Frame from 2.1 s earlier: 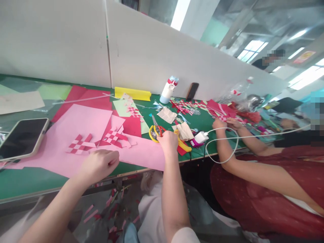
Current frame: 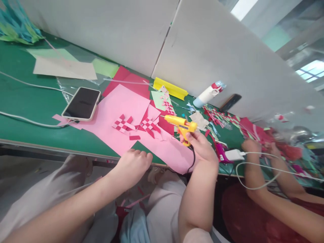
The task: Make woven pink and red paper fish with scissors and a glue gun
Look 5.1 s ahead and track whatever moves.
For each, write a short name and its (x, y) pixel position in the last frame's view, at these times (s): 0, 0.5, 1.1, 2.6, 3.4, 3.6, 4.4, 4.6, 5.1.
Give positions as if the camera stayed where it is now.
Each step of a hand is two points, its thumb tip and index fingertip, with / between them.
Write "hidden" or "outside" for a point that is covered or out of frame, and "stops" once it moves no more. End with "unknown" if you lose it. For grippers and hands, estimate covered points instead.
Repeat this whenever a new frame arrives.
yellow glue gun: (182, 125) (176, 128) (169, 133) (160, 131) (143, 133) stops
unfinished woven pink and red paper fish: (122, 124) (122, 124) (124, 123) (120, 134) stops
left hand: (140, 161)/(142, 165) (125, 139)/(122, 143) (125, 130)/(120, 122) (117, 134)/(117, 128) (120, 150)/(123, 146) (118, 152)/(122, 148) (116, 153)/(122, 148) stops

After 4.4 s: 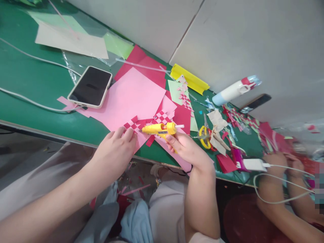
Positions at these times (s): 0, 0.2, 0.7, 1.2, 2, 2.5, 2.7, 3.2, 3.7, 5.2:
yellow glue gun: (161, 130) (161, 130) (159, 130) (160, 130) (160, 130) (161, 130) (161, 129) (160, 129) (160, 129) (173, 136)
short red paper strip: (150, 141) (150, 141) (150, 141) (150, 141) (150, 141) (150, 141) (150, 141) (150, 141) (150, 141) (159, 155)
left hand: (126, 149)/(133, 143) (126, 149)/(133, 142) (126, 149)/(132, 142) (127, 148)/(132, 142) (125, 148)/(132, 142) (123, 149)/(133, 141) (123, 150)/(133, 142) (124, 150)/(132, 143) (122, 152)/(132, 144) (153, 160)/(155, 159)
right hand: (165, 135)/(166, 143) (165, 134)/(165, 140) (164, 136)/(164, 143) (163, 135)/(165, 142) (163, 135)/(164, 141) (164, 135)/(163, 140) (164, 134)/(164, 140) (163, 135)/(164, 141) (167, 134)/(164, 139) (179, 145)/(176, 133)

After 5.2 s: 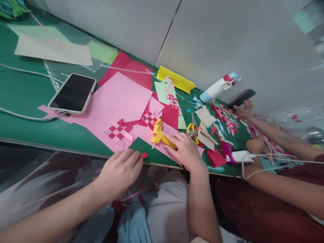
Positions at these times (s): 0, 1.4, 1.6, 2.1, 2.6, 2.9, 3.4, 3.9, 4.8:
short red paper strip: (144, 155) (128, 131) stops
left hand: (138, 160)/(141, 159) (114, 146)/(120, 138) (114, 145)/(122, 135) (116, 142)/(123, 135) (117, 142)/(125, 137) (114, 144)/(122, 136) (114, 144)/(122, 137) (115, 142)/(125, 132) (115, 142)/(123, 133)
right hand: (167, 144)/(163, 133) (134, 131)/(133, 130) stops

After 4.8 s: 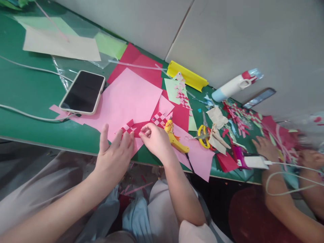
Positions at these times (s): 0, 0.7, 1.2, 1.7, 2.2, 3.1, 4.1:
yellow glue gun: (173, 135) (173, 135) (173, 135) (173, 135) (170, 137) (161, 135) (157, 137)
short red paper strip: (137, 133) (140, 133) (137, 134) (138, 145) (141, 145) stops
left hand: (127, 146)/(134, 135) (125, 149)/(132, 144) (126, 151)/(132, 146) (126, 149)/(130, 147) (123, 148)/(129, 147) (126, 149)/(130, 148) (125, 149)/(130, 145)
right hand: (141, 134)/(142, 132) (145, 131)/(144, 130) (142, 132)/(143, 131) (144, 142)/(147, 140) (171, 148)/(174, 135) (169, 145)/(165, 150) (163, 146)/(167, 156)

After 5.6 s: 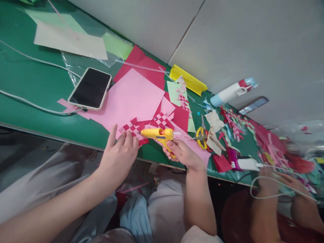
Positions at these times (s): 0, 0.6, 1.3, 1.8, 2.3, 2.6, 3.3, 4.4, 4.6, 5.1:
left hand: (130, 145)/(134, 141) (130, 145)/(134, 141) (130, 146)/(134, 142) (130, 145)/(132, 146) (130, 145)/(132, 144) (133, 146)/(133, 143) (133, 150)/(137, 141) (135, 149)/(139, 147) stops

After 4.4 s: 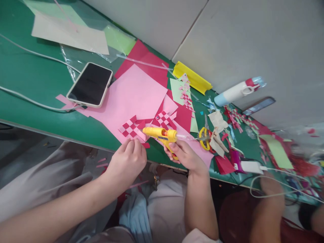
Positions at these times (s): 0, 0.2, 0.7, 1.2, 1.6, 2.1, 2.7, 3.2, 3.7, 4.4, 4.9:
left hand: (135, 149)/(139, 147) (136, 147)/(139, 145) (134, 148)/(139, 146) (133, 148)/(138, 150) (135, 146)/(139, 150) (137, 145)/(139, 150) (146, 159)/(144, 148) (143, 160)/(149, 147) (144, 160)/(149, 147) (146, 162)/(150, 157) (145, 163)/(150, 159)

